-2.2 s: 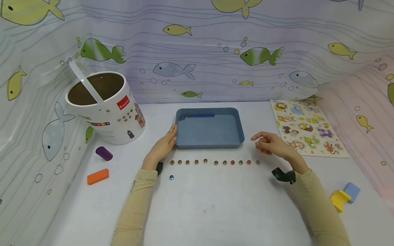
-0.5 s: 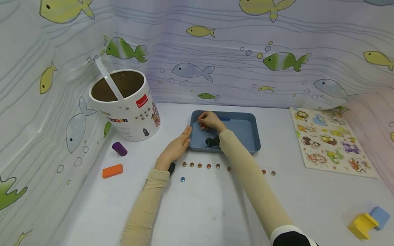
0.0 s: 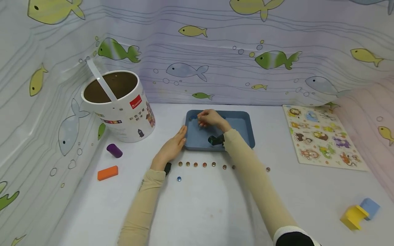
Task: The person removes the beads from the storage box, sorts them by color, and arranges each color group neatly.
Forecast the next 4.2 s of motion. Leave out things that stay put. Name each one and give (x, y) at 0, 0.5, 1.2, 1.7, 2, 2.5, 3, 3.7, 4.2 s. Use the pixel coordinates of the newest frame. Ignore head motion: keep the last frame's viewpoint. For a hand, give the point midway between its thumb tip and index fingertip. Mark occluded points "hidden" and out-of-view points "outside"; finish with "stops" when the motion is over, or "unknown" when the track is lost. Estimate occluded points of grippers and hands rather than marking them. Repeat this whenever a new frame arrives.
amber glass bead: hidden (227, 110) (263, 143) (278, 167) stops
right hand: (194, 118) (224, 109) (260, 143) (275, 167) (273, 170) (262, 143) (208, 117) (186, 117) (185, 123)

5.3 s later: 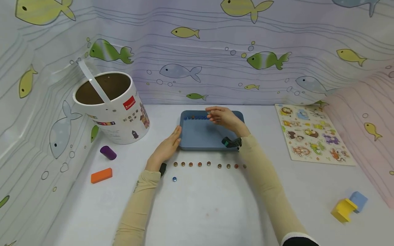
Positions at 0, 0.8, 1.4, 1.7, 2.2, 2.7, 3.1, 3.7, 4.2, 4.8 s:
amber glass bead: (209, 112) (239, 124) (269, 142) (278, 155) (278, 166) stops
right hand: (205, 111) (235, 123) (265, 142) (273, 155) (275, 167) (277, 163) (273, 163) (277, 161) (254, 132) (204, 110)

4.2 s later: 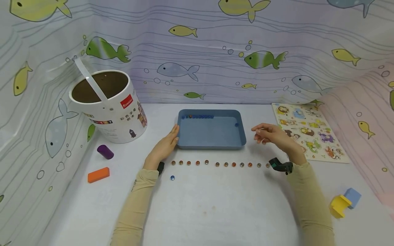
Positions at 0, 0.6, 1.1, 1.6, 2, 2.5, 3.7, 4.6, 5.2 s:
orange-red glass bead: hidden hidden hidden hidden hidden (200, 112) (265, 137) (283, 165) (284, 167)
right hand: (251, 131) (202, 108) (186, 113) (185, 116) (186, 119) (196, 111) (261, 137) (281, 166) (260, 137)

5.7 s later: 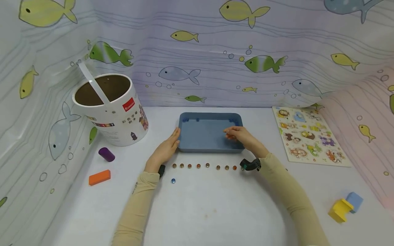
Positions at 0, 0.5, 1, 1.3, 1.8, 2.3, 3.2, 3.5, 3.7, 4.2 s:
blue glass bead: hidden hidden hidden hidden hidden hidden (185, 121) (183, 137) (182, 156) (180, 178)
right hand: (222, 131) (222, 122) (225, 111) (217, 113) (189, 114) (179, 120) (181, 120) (179, 138) (179, 156) (176, 179)

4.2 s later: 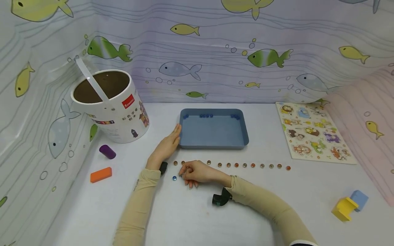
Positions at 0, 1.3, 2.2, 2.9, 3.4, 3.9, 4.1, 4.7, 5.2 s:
blue glass bead: hidden hidden hidden hidden hidden (185, 119) (187, 118) (193, 135) (191, 162)
right hand: (178, 177) (190, 126) (184, 113) (180, 116) (180, 123) (180, 119) (182, 118) (188, 135) (188, 162)

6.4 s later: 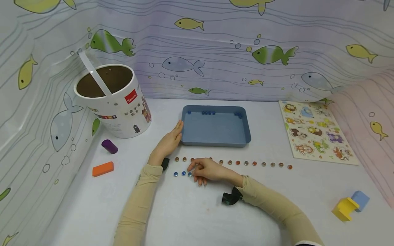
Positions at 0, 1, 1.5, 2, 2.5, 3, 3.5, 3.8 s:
blue glass bead: (189, 112) (189, 112) (189, 112) (189, 112) (189, 112) (187, 118) (188, 122) (191, 121)
right hand: (187, 173) (196, 121) (189, 110) (188, 110) (185, 111) (183, 118) (184, 121) (187, 119)

